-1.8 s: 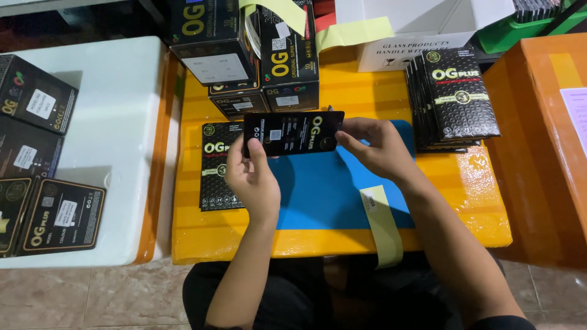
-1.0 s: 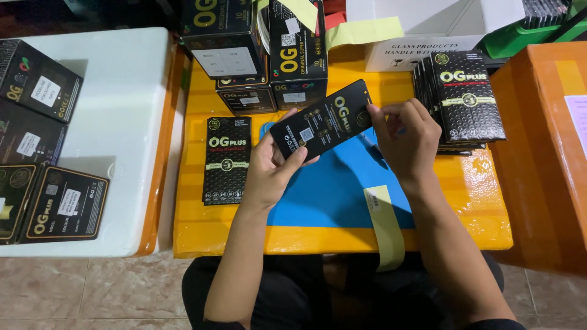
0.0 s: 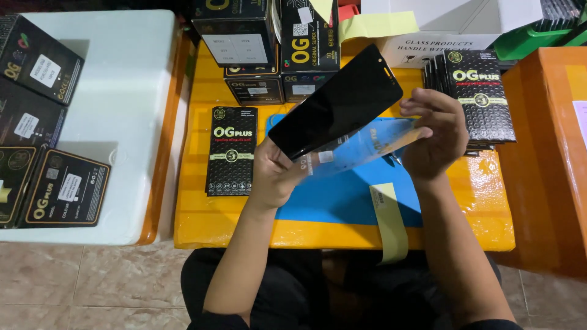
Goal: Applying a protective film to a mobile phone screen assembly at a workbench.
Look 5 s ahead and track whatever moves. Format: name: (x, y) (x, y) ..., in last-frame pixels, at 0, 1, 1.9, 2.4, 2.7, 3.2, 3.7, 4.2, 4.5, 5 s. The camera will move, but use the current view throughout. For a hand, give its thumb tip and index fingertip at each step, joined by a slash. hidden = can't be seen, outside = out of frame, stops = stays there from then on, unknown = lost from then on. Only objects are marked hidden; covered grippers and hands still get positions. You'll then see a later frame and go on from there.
phone screen assembly with blue back: (336, 103) (325, 119) (335, 146) (339, 147) (349, 132) (339, 120) (329, 108) (336, 111) (341, 113) (336, 111)
clear OG Plus protective film: (353, 148) (338, 162) (339, 136) (341, 131) (353, 128) (345, 119) (329, 108) (336, 111) (341, 113) (336, 111)
left hand: (318, 157)/(304, 116) (296, 150)/(286, 102) (307, 143)/(313, 120) (300, 129)/(313, 121) (311, 134)/(320, 139) (304, 125)/(318, 126) (292, 122)/(307, 116) (302, 129)/(316, 120) (305, 132)/(319, 126) (298, 133)/(312, 132)
right hand: (428, 136)/(413, 125) (391, 167)/(391, 153) (384, 109)/(386, 129) (400, 101)/(394, 124) (414, 97)/(405, 118) (407, 94)/(407, 111) (323, 158)/(314, 138) (334, 147)/(319, 133) (345, 139)/(328, 129) (393, 104)/(379, 86)

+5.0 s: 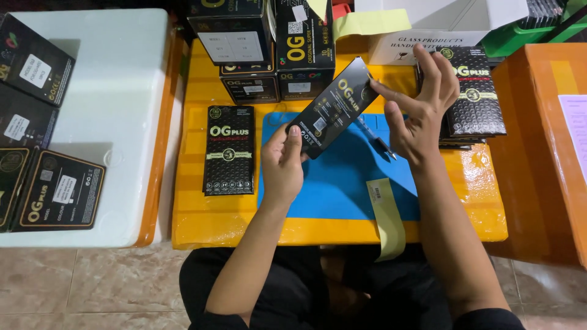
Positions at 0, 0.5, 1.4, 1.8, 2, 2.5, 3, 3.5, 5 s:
phone screen assembly with blue back: (332, 107) (352, 105) (335, 153) (335, 164) (345, 138) (351, 157) (336, 147) (324, 124) (334, 146)
clear OG Plus protective film: (332, 107) (352, 105) (335, 153) (335, 164) (345, 138) (351, 157) (338, 141) (324, 124) hidden
left hand: (296, 129)/(309, 128) (317, 135)/(325, 121) (325, 135)/(322, 127) (302, 124)/(319, 122) (344, 145)/(315, 117) (352, 156)/(360, 145) (327, 146)/(342, 159) (320, 135)/(302, 113) (348, 153)/(323, 106)
right hand: (388, 99)/(374, 82) (373, 101)/(362, 90) (343, 149)/(330, 141) (342, 155)/(327, 149) (347, 131)/(343, 125) (374, 116)/(355, 112) (337, 189)/(344, 97) (346, 155)/(347, 89) (336, 172)/(322, 116)

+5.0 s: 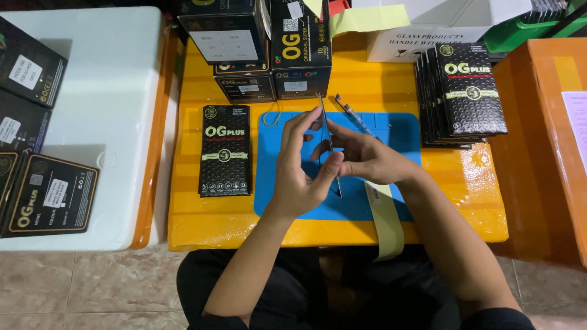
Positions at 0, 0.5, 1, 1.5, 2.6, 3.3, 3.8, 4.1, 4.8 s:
phone screen assembly with blue back: (330, 147) (343, 135) (371, 118) (360, 113) hidden hidden hidden hidden hidden
black OG Plus bubble sleeve: (226, 150) (226, 150) (226, 150) (220, 133) (317, 135) (504, 71) (480, 88) stops
black OG Plus bubble sleeve: hidden hidden hidden (222, 151) (222, 151) (222, 151) (223, 150) (228, 147) (322, 117)
left hand: (344, 154)/(319, 106) (368, 188)/(352, 117) (285, 136)/(240, 101) (248, 132)/(189, 110) (328, 153)/(292, 94) (271, 115)/(254, 118) (256, 120)/(208, 112) (253, 118)/(204, 112) (354, 141)/(377, 90)
right hand: (333, 173)/(319, 116) (364, 128)/(321, 122) (366, 104)/(348, 100) (362, 107)/(398, 61) (335, 137)/(343, 85) (511, 66)/(541, 34) (502, 55)/(534, 47) (400, 85)/(402, 68) (375, 111)/(369, 115)

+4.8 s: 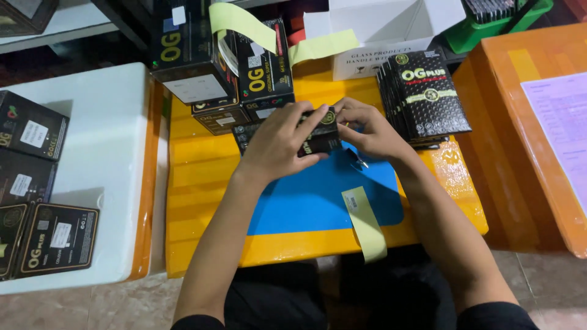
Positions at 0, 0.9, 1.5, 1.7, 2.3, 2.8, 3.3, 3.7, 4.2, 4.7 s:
black OG Plus bubble sleeve: (292, 138) (290, 161) stops
phone screen assembly with blue back: hidden (344, 103) (304, 100) (307, 108) (288, 90) (285, 91) (277, 98) (272, 101) (266, 106) (264, 104)
clear OG Plus protective film: hidden (344, 103) (304, 100) (307, 108) (292, 123) (301, 133) (305, 134) (283, 139) (274, 141) (275, 139)
left hand: (321, 155)/(328, 109) (315, 138)/(315, 119) (284, 123)/(282, 103) (290, 140)/(290, 122) (274, 130)/(263, 96) (270, 137)/(260, 95) (264, 146)/(255, 100) (244, 131)/(242, 105) (240, 122)/(237, 108) (240, 121)/(238, 102)
right hand: (333, 127)/(329, 131) (382, 83)/(372, 80) (352, 97)/(353, 92) (348, 97)/(351, 93) (332, 133)/(333, 140) (353, 114)/(356, 119) (349, 110)/(355, 114) (336, 135)/(341, 133) (328, 142)/(332, 142) (328, 139)/(331, 137)

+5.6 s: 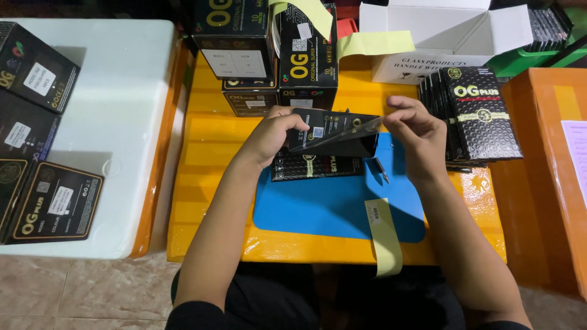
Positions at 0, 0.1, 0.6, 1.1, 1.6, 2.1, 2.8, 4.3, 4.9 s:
phone screen assembly with blue back: (332, 138) (334, 139) (336, 132) (336, 134) (335, 135) (340, 133) (341, 123) (333, 92) (335, 100)
clear OG Plus protective film: (334, 128) (334, 128) (336, 118) (337, 118) (336, 121) (341, 117) (345, 120) (336, 117) (340, 102)
left hand: (304, 123)/(303, 119) (303, 122)/(302, 117) (306, 117)/(301, 113) (309, 109)/(306, 112) (304, 107)/(313, 110) (307, 102)/(316, 112) (306, 104)/(318, 107) (311, 130)/(309, 87) (319, 128)/(318, 87)
right hand: (386, 117)/(387, 118) (387, 116)/(385, 117) (392, 113)/(388, 119) (395, 114)/(392, 119) (392, 118)/(389, 122) (398, 114)/(394, 118) (401, 116)/(400, 122) (393, 113)/(397, 115) (399, 106)/(399, 113)

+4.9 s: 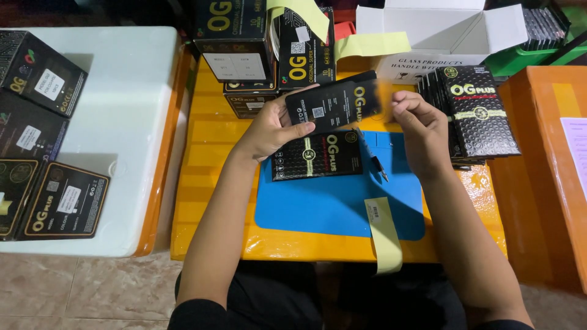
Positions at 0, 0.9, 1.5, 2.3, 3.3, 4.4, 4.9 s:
phone screen assembly with blue back: (333, 101) (345, 99) (340, 101) (353, 103) (350, 100) (372, 86) (370, 86)
clear OG Plus protective film: (338, 104) (345, 99) (340, 101) (353, 103) hidden hidden hidden
left hand: (317, 128)/(316, 88) (322, 114)/(326, 83) (319, 116)/(323, 86) (329, 128)/(331, 93) (331, 127)/(344, 96) (347, 141)/(355, 151) (349, 143)/(341, 163)
right hand: (396, 107)/(396, 113) (335, 137)/(322, 126) (370, 110)/(360, 97) (386, 112)/(376, 98) (373, 122)/(382, 86) (383, 115)/(375, 103) (381, 116)/(372, 103)

